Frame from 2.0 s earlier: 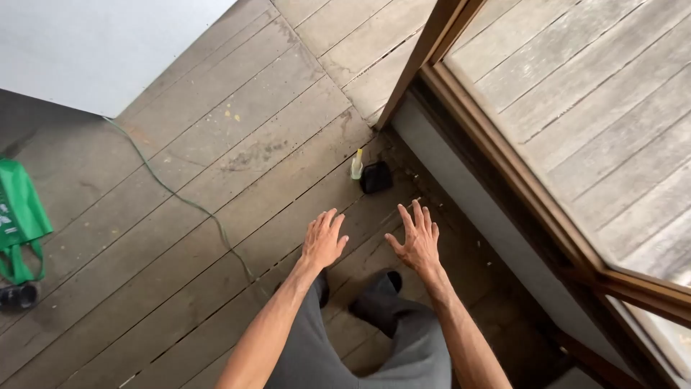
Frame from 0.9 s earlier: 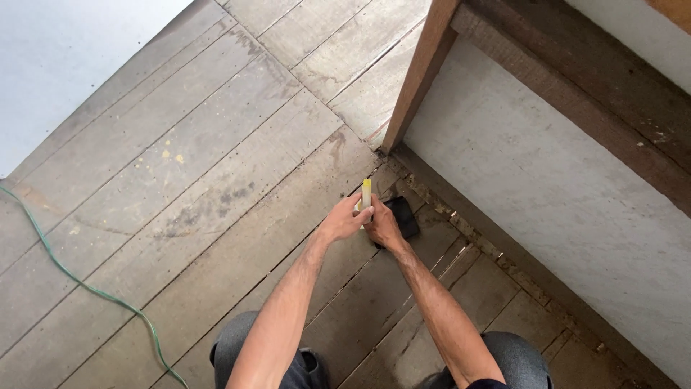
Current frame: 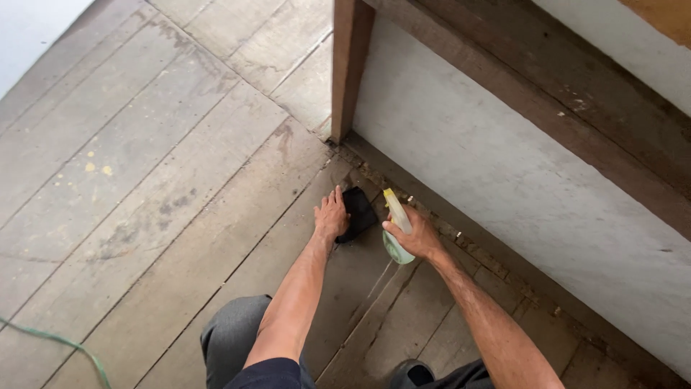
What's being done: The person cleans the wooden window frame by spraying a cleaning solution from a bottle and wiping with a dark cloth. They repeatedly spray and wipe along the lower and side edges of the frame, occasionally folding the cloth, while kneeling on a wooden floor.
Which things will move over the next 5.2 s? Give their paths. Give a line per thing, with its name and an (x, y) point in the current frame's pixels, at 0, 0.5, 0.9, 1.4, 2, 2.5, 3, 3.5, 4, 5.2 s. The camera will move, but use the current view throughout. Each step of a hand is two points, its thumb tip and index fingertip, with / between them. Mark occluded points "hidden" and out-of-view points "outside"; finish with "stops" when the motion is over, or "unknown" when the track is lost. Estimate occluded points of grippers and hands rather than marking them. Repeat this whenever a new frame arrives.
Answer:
spray bottle with yellow nozzle: (397, 229) (403, 232) (410, 226) (397, 263) outside outside outside outside outside outside
dark gray cloth: (356, 213) (360, 221) (372, 209) (335, 295) outside outside hidden hidden hidden hidden
left hand: (348, 215)/(337, 189) (351, 221)/(347, 207) (368, 202)/(361, 173) (352, 240)/(358, 207) (551, 366)/(550, 352) outside outside outside outside outside
right hand: (384, 225)/(388, 218) (389, 227)/(400, 213) (382, 202)/(391, 212) (361, 237)/(377, 202) outside outside outside outside outside outside

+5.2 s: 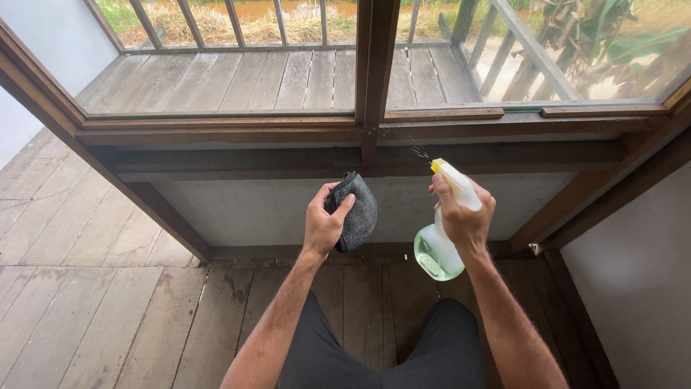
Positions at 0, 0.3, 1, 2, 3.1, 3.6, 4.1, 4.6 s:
spray bottle with yellow nozzle: (446, 224) (453, 224) (454, 212) (495, 220) (433, 213) (434, 217) (445, 217) (473, 205)
dark gray cloth: (355, 212) (361, 207) (366, 191) (410, 189) (364, 138) (365, 157) (396, 128) (433, 125)
left hand: (355, 195)/(351, 186) (364, 189)/(360, 180) (369, 173)/(365, 164) (413, 173)/(409, 164) (365, 142)/(362, 123) (365, 160)/(371, 155) (393, 136)/(401, 123) (445, 139)/(459, 127)
right hand: (436, 173)/(434, 182) (447, 172)/(443, 178) (443, 161)/(440, 169) (490, 171)/(482, 184) (422, 166)/(419, 169) (423, 173)/(422, 175) (436, 173)/(433, 174) (475, 158)/(469, 162)

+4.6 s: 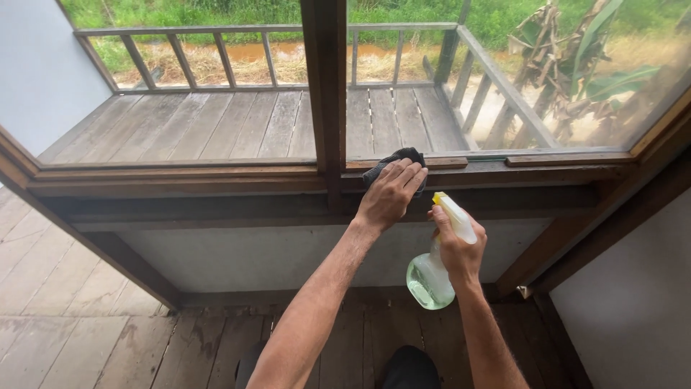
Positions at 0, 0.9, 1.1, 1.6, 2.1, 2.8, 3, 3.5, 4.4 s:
spray bottle with yellow nozzle: (438, 254) (423, 246) (415, 246) (481, 251) (495, 259) (466, 257) (450, 261) (461, 262) (398, 257)
dark gray cloth: (397, 169) (308, 189) (316, 188) (375, 174) (433, 151) (366, 162) (353, 170) (381, 165) (316, 186)
left hand: (411, 183)/(424, 172) (297, 206)/(309, 194) (293, 202)/(310, 184) (367, 180)/(384, 166) (471, 170)/(483, 158) (385, 173)/(389, 163) (371, 183)/(375, 172) (386, 185)/(403, 169) (299, 200)/(319, 184)
right hand: (437, 205)/(434, 208) (399, 192)/(398, 203) (394, 189)/(394, 200) (481, 191)/(475, 200) (493, 202)/(488, 211) (458, 204)/(458, 208) (442, 209)/(442, 212) (465, 210)/(463, 210) (386, 210)/(388, 217)

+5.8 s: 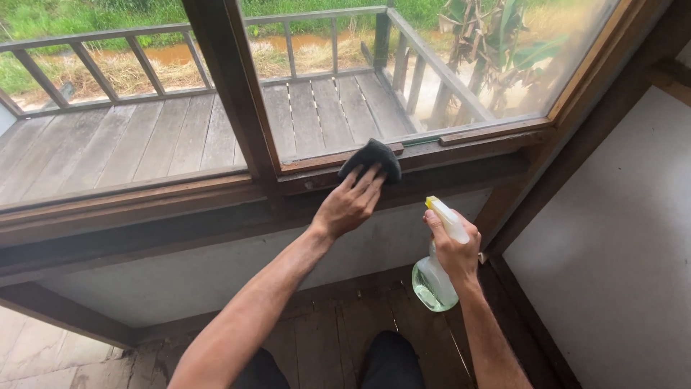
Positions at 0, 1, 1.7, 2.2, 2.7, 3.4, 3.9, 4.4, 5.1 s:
spray bottle with yellow nozzle: (437, 257) (333, 250) (428, 238) (431, 244) (388, 244) (423, 244) (436, 246) (390, 247) (354, 256)
dark gray cloth: (373, 163) (203, 231) (355, 150) (373, 153) (309, 164) (384, 160) (378, 161) (289, 184) (268, 231)
left hand: (375, 195)/(381, 184) (218, 259)/(226, 245) (375, 177)/(385, 165) (378, 166)/(386, 158) (312, 179)/(316, 170) (394, 176)/(404, 161) (389, 168)/(392, 163) (294, 192)/(299, 178) (253, 237)/(264, 218)
right hand: (428, 210)/(429, 213) (311, 201)/(315, 207) (423, 187)/(426, 190) (420, 196)/(423, 197) (373, 195)/(377, 194) (414, 196)/(416, 196) (427, 199)/(429, 199) (373, 201)/(376, 201) (332, 215)/(336, 214)

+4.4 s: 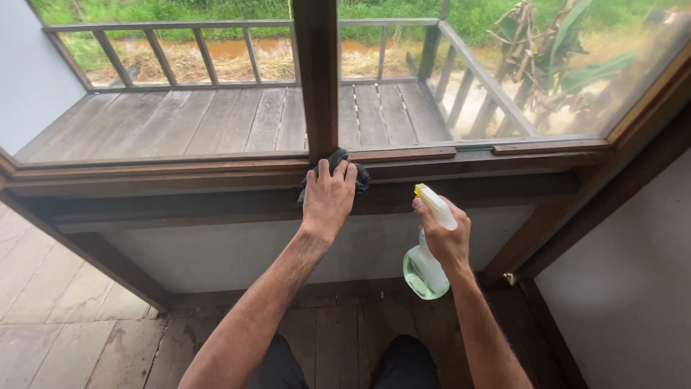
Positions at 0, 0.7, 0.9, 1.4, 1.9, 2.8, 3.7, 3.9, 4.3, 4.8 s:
spray bottle with yellow nozzle: (429, 245) (393, 249) (383, 253) (390, 263) (386, 266) (359, 259) (429, 249) (462, 251) (486, 256) (395, 264)
dark gray cloth: (338, 174) (314, 214) (326, 176) (320, 213) (306, 225) (247, 179) (324, 233) (359, 240) (399, 248) (358, 253)
left hand: (342, 182)/(348, 169) (301, 217)/(313, 202) (315, 181)/(327, 164) (327, 229)/(335, 214) (319, 224)/(330, 207) (253, 206)/(266, 190) (296, 241)/(320, 219) (335, 241)/(357, 220) (382, 240)/(394, 217) (343, 249)/(358, 231)
right hand: (418, 198)/(419, 200) (378, 207)/(380, 207) (368, 211)/(372, 209) (373, 224)/(377, 225) (367, 226)/(370, 228) (339, 220)/(343, 220) (429, 201)/(428, 207) (473, 202)/(473, 208) (499, 208)/(495, 216) (383, 225)/(394, 217)

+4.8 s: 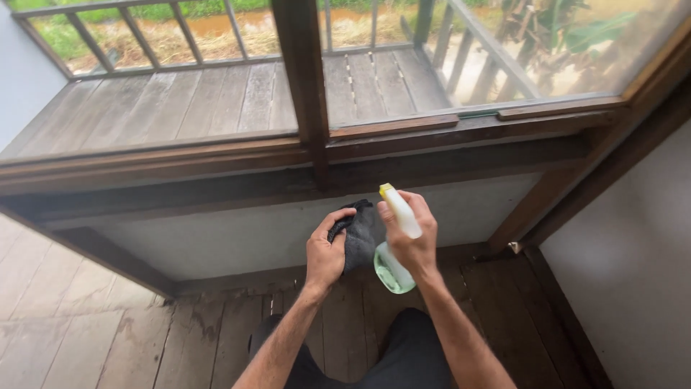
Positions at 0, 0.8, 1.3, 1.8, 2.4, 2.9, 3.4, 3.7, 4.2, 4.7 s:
spray bottle with yellow nozzle: (396, 242) (298, 278) (301, 252) (284, 246) (323, 215) (337, 207) (330, 232) (286, 271) (243, 297) (283, 275)
dark gray cloth: (357, 233) (310, 248) (362, 226) (363, 149) (378, 137) (446, 142) (397, 245) (335, 277) (292, 290) (328, 283)
left hand: (342, 230)/(356, 210) (310, 276)/(297, 253) (303, 251)/(298, 229) (287, 227)/(286, 228) (332, 196)/(328, 196) (350, 192)/(344, 188) (362, 224)/(347, 204) (316, 257)/(305, 245) (278, 287)/(264, 271) (308, 256)/(289, 268)
right hand: (382, 203)/(394, 194) (318, 253)/(332, 218) (379, 207)/(383, 213) (331, 169)/(342, 146) (368, 150)/(359, 135) (473, 139)/(460, 129) (401, 223)/(392, 205) (321, 256)/(322, 230) (283, 268)/(293, 269) (344, 263)/(332, 267)

